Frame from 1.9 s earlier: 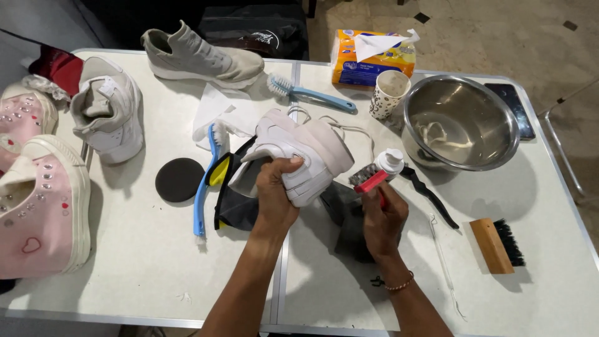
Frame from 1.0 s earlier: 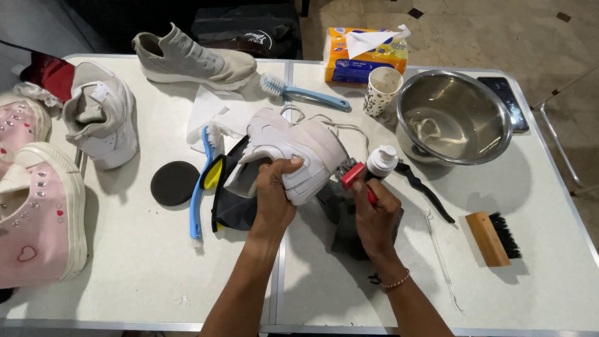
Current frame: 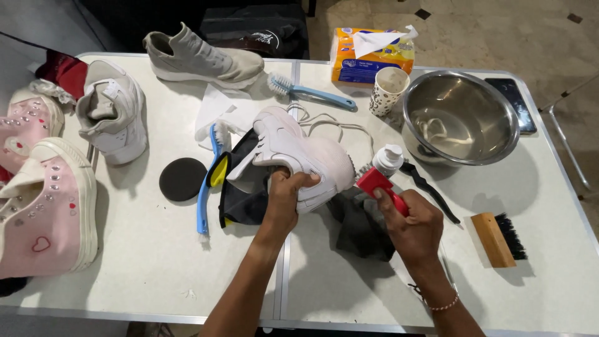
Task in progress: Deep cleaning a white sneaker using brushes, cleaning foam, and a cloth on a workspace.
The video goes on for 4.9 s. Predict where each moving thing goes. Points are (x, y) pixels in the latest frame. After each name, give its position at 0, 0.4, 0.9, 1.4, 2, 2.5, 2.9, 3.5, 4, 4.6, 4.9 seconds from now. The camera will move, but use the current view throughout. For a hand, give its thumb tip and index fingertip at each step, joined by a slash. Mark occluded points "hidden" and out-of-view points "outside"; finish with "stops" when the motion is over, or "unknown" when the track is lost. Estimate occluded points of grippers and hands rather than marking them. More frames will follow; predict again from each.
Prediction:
white leather sneaker: (298, 157) (298, 160) (298, 167) stops
red and black scrub brush: (386, 192) (382, 199) (388, 195) (373, 207) (370, 214) (370, 214) (370, 218) (399, 210) (405, 229) (428, 216) (428, 216)
dark gray cloth: (360, 227) (360, 227) (360, 227) (360, 227) (360, 227) (360, 227) (360, 227) (360, 227) (360, 227) (372, 209) (373, 197)
left hand: (318, 177)/(320, 171) (322, 187)/(324, 175) (323, 199)/(324, 180) (321, 201)/(320, 178) (322, 201)/(321, 181) (323, 204)/(322, 194) (325, 205)/(322, 194) (304, 202)/(303, 179) (309, 198)/(299, 186) (314, 202)/(313, 178) (319, 203)/(320, 179)
right hand: (377, 192)/(397, 213) (375, 202)/(391, 218) (379, 200)/(401, 213) (365, 212)/(381, 227) (359, 218)/(374, 237) (361, 218)/(379, 242) (359, 223)/(378, 247) (392, 210)/(402, 227) (370, 241)/(383, 209) (397, 212)/(393, 213) (381, 213)/(373, 200)

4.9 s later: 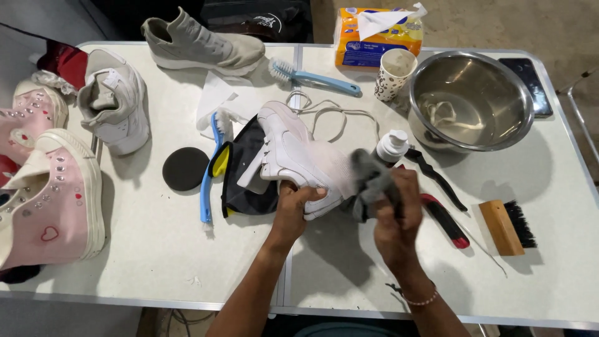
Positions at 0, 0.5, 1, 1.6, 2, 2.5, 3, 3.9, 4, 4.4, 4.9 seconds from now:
white leather sneaker: (299, 157) (299, 157) (303, 159) (301, 158) (302, 158) (302, 159) (337, 174) (343, 233) (338, 218) (313, 210) (309, 209)
dark gray cloth: (373, 184) (349, 179) (360, 203) (357, 194) (349, 179) (365, 196) (358, 234) (375, 233) stops
left hand: (322, 191)/(322, 166) (319, 194)/(325, 185) (315, 193)/(318, 178) (318, 196)/(320, 175) (327, 203)/(333, 187) (332, 202)/(331, 183) (342, 200)/(348, 178) (365, 195)/(334, 194) (356, 184)/(320, 178) (324, 160)/(325, 159) (329, 156)/(316, 149)
right hand: (384, 201)/(376, 188) (342, 183)/(347, 168) (354, 214)/(363, 202) (356, 195)/(357, 188) (340, 145)/(350, 151) (370, 190)/(374, 185) (357, 229)/(393, 177) (372, 210)/(361, 188) (371, 214)/(356, 203) (430, 204)/(439, 184) (428, 209)/(433, 191)

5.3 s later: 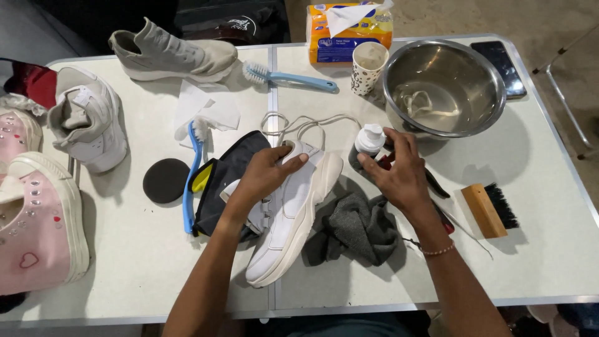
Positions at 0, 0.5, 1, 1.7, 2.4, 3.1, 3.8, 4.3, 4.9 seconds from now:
white leather sneaker: (291, 212) (290, 210) (290, 209) (290, 208) (291, 211) (288, 223) stops
red and black scrub brush: (426, 201) (426, 201) (426, 201) (400, 187) (382, 176) (353, 162) (349, 170) (359, 158) (354, 171)
black foam bottle with white pump: (367, 147) (395, 148) (458, 154) (451, 154) stops
left hand: (305, 154)/(292, 149) (301, 154)/(291, 151) (302, 157)/(291, 147) (297, 158)/(301, 162) (308, 164)/(310, 164) (313, 175)/(318, 171) stops
right hand: (362, 156)/(387, 131) (386, 149)/(414, 138) (448, 154)/(481, 148) (407, 198)/(410, 189) (373, 177)/(383, 181) (356, 156)/(366, 163) (337, 173)/(353, 177) (350, 154)/(363, 159) (355, 166)/(362, 176)

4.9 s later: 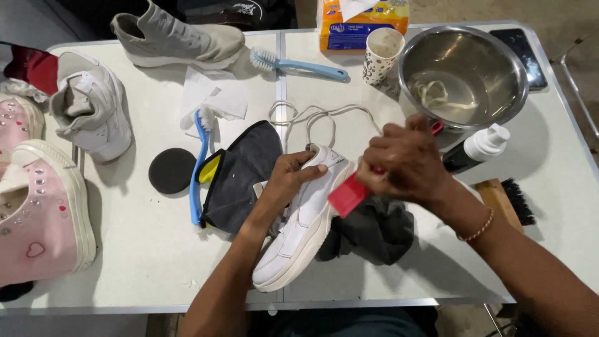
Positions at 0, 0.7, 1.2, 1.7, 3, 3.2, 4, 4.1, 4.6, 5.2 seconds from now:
red and black scrub brush: (382, 167) (392, 153) (393, 148) (391, 155) (400, 142) (381, 168) (401, 153) (397, 156) (401, 150) (398, 192)
left hand: (328, 167)/(329, 163) (324, 167)/(325, 163) (324, 166)/(325, 163) (324, 167)/(325, 163) (319, 172)/(321, 165) (319, 175)/(320, 167) (320, 179)/(322, 169) (320, 176)/(322, 168) (313, 169)/(313, 162) (312, 162)/(311, 157)
right hand: (371, 159)/(378, 170) (383, 142)/(390, 154) (382, 137)/(390, 150) (380, 146)/(388, 158) (388, 130)/(396, 145) (369, 158)/(378, 172) (390, 140)/(403, 157) (383, 142)/(398, 160) (392, 139)/(400, 150) (375, 181)/(391, 189)

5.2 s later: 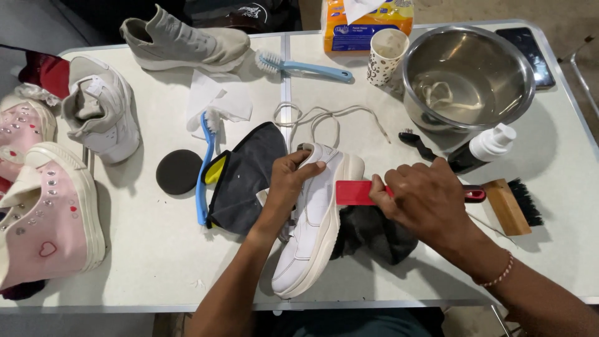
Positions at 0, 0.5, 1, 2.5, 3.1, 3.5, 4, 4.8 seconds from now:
white leather sneaker: (311, 219) (311, 220) (312, 218) (310, 214) (316, 201) (312, 200) stops
red and black scrub brush: (402, 193) (402, 189) (385, 200) (358, 211) (366, 195) (347, 193) (360, 162) (348, 185)
left hand: (317, 164)/(316, 158) (315, 163)/(314, 159) (322, 164)/(320, 159) (319, 163)/(317, 159) (317, 150)/(316, 148) stops
right hand: (379, 182)/(396, 190) (379, 176)/(398, 193) (365, 197)/(380, 203) (343, 201)/(349, 210) (350, 186)/(358, 197) (329, 189)/(344, 196) (339, 162)/(359, 168) (328, 182)/(345, 189)

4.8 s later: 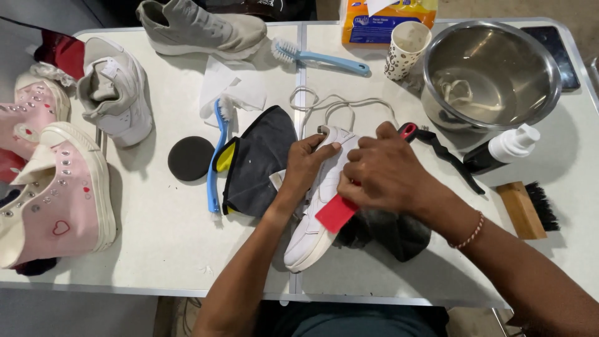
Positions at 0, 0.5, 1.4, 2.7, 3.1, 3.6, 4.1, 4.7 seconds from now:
red and black scrub brush: (365, 179) (372, 171) (358, 201) (349, 207) (372, 171) (378, 164) (375, 163) (394, 138)
left hand: (332, 145)/(331, 145) (332, 146)/(331, 148) (338, 148)/(312, 158) (333, 148)/(331, 147) (336, 153)/(334, 152) (337, 153)/(336, 150) (335, 153)/(335, 151) (335, 156)/(332, 154)
right hand: (345, 176)/(361, 183) (354, 163)/(365, 172) (337, 195)/(355, 207) (328, 207)/(339, 206) (356, 168)/(368, 173) (360, 157)/(370, 167) (356, 159)/(364, 164) (380, 132)/(387, 144)

